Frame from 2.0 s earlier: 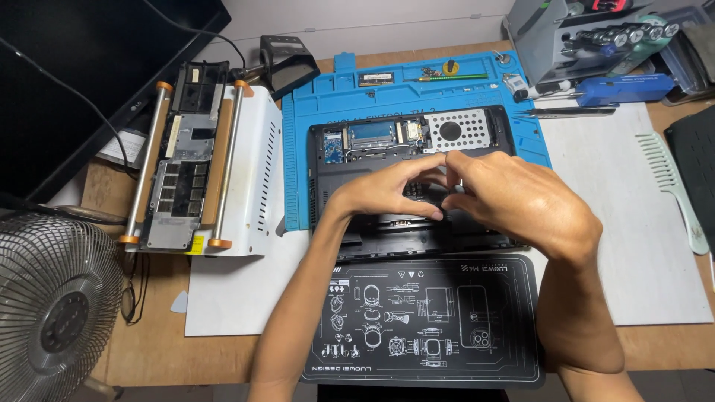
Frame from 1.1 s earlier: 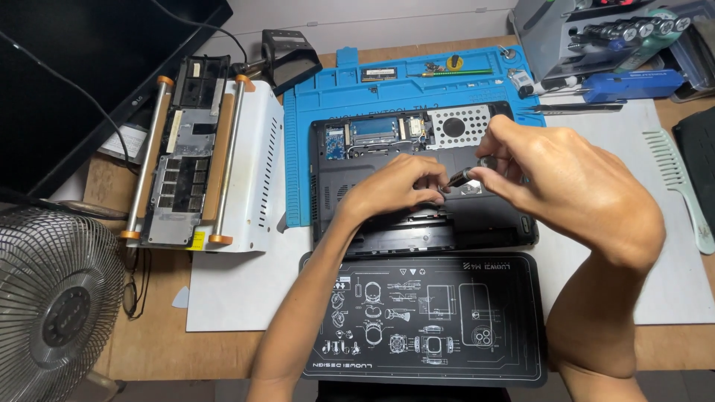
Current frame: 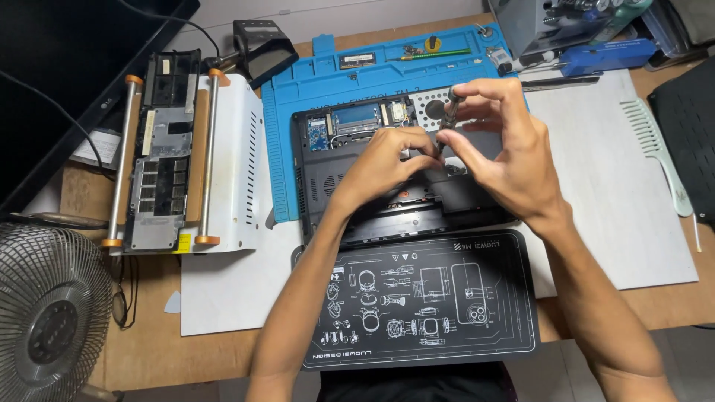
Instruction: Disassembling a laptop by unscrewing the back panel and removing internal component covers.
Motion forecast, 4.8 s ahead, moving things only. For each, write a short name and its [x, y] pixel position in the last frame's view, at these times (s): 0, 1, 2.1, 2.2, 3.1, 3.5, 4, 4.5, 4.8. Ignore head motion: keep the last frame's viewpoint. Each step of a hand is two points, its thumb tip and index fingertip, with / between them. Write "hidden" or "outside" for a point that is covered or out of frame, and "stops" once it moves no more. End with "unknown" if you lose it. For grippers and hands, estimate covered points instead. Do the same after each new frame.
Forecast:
black precision screwdriver with silver cap: [447, 121] [571, 195] [564, 204] [562, 206] [562, 207] [560, 203] [561, 206] [560, 212] [561, 213]
left hand: [442, 164]/[435, 170] [500, 225]/[512, 194] [495, 226]/[511, 191] [496, 227]/[512, 190] [486, 210]/[510, 192] stops
right hand: [440, 137]/[464, 92] [563, 206]/[605, 185] [544, 212]/[594, 205] [540, 214]/[591, 208] [549, 217]/[593, 213] [552, 215]/[583, 201] [548, 216]/[592, 209] [535, 217]/[591, 215] [535, 217]/[592, 214]

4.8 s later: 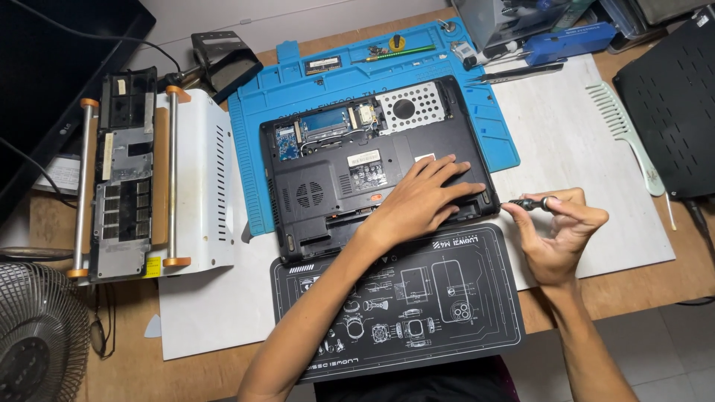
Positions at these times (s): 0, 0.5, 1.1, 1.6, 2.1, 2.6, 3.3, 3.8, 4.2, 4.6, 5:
black precision screwdriver with silver cap: [530, 204] [524, 193] [525, 197] [523, 199] [531, 168] [487, 52] [395, 62] [482, 72] [483, 75] [478, 81] [477, 93]
left hand: [456, 209]/[481, 186] [457, 209]/[481, 187] [455, 210]/[480, 187] [454, 210]/[480, 187] [452, 216]/[476, 189] [439, 218]/[461, 191] stops
right hand: [507, 210]/[559, 204] [519, 205]/[543, 188] [511, 209]/[547, 195] [507, 211]/[543, 200] [515, 182]/[527, 156] [466, 79]/[483, 57] [390, 77]/[387, 52] [469, 82]/[481, 73] [468, 90]/[479, 81] [469, 87]/[475, 81] [469, 74]/[487, 85]

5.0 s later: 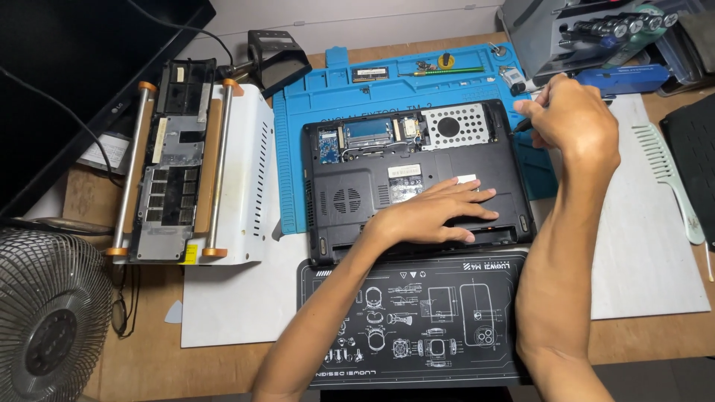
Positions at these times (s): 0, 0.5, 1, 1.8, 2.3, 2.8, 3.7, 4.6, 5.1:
right hand: [523, 103]/[540, 115] [501, 108]/[536, 90] [523, 101]/[539, 101] [521, 100]/[534, 85] [526, 109]/[543, 95] [514, 123]/[533, 83] [510, 110]/[538, 88] [511, 104]/[531, 83] [526, 129]/[530, 89]

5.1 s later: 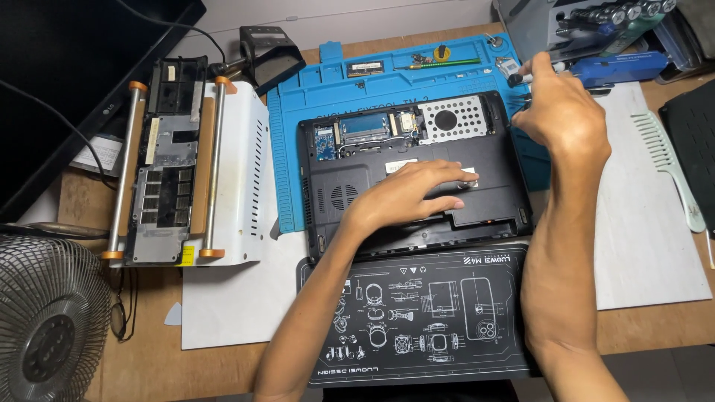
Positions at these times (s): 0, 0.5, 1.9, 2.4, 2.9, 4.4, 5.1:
black precision screwdriver with silver cap: [525, 108] [522, 112] [531, 98] [471, 106] [463, 107] [407, 80] [424, 82]
left hand: [461, 205]/[475, 180] [445, 185]/[458, 159] [428, 169]/[437, 147] [433, 150]/[428, 128] [426, 138]/[427, 145] [364, 112]/[355, 88] [355, 108]/[354, 93]
right hand: [524, 119]/[528, 79] [511, 97]/[529, 88] [530, 107]/[529, 67] [455, 119]/[451, 65] [444, 120]/[438, 65] [410, 64]/[423, 60] [431, 65]/[441, 59]

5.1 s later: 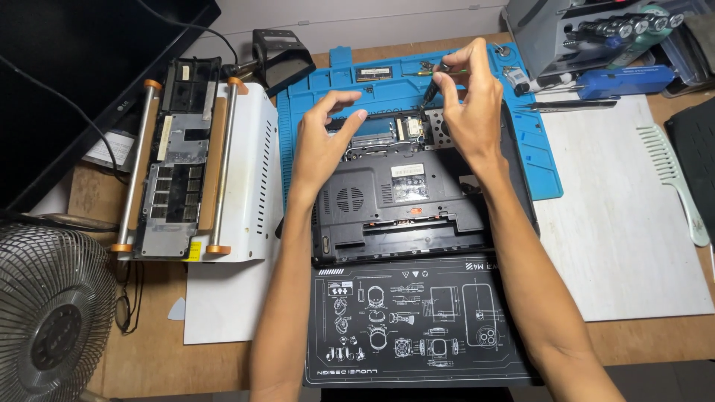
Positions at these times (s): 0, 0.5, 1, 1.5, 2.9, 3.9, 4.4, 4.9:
left hand: [363, 112]/[363, 97] [362, 112]/[363, 100] [360, 112]/[362, 100] [360, 114]/[362, 101] [361, 114]/[362, 102] [357, 114]/[358, 102] [354, 113]/[354, 101] [343, 111]/[344, 101]
right hand: [440, 72]/[449, 66] [434, 73]/[448, 69] [425, 76]/[443, 76] [428, 76]/[444, 76] [429, 75]/[444, 74] [429, 76]/[445, 76] [429, 79]/[444, 78] [419, 84]/[437, 78]

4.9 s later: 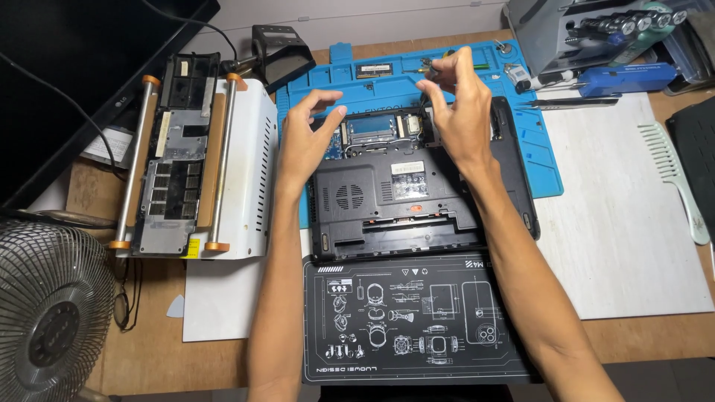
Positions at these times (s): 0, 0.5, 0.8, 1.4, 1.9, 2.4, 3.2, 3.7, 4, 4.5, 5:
black precision screwdriver with silver cap: [428, 85] [351, 96] [345, 99] [339, 101] [336, 101] [340, 101] [434, 60] [498, 76] [522, 86] [529, 81] [531, 75]
left hand: [342, 108]/[344, 98] [325, 115]/[334, 104] [327, 116]/[334, 106] [325, 115]/[333, 105] [325, 115]/[332, 106] [328, 115]/[332, 108] [328, 118]/[337, 115] stops
right hand: [419, 81]/[437, 75] [352, 86]/[363, 80] [344, 90]/[355, 84] [338, 95]/[342, 87] [334, 98]/[337, 90] [334, 104]/[344, 95] [420, 64]/[444, 60] [485, 79]/[520, 70] [515, 84]/[540, 80] [524, 77]/[543, 75] [523, 70]/[537, 72]

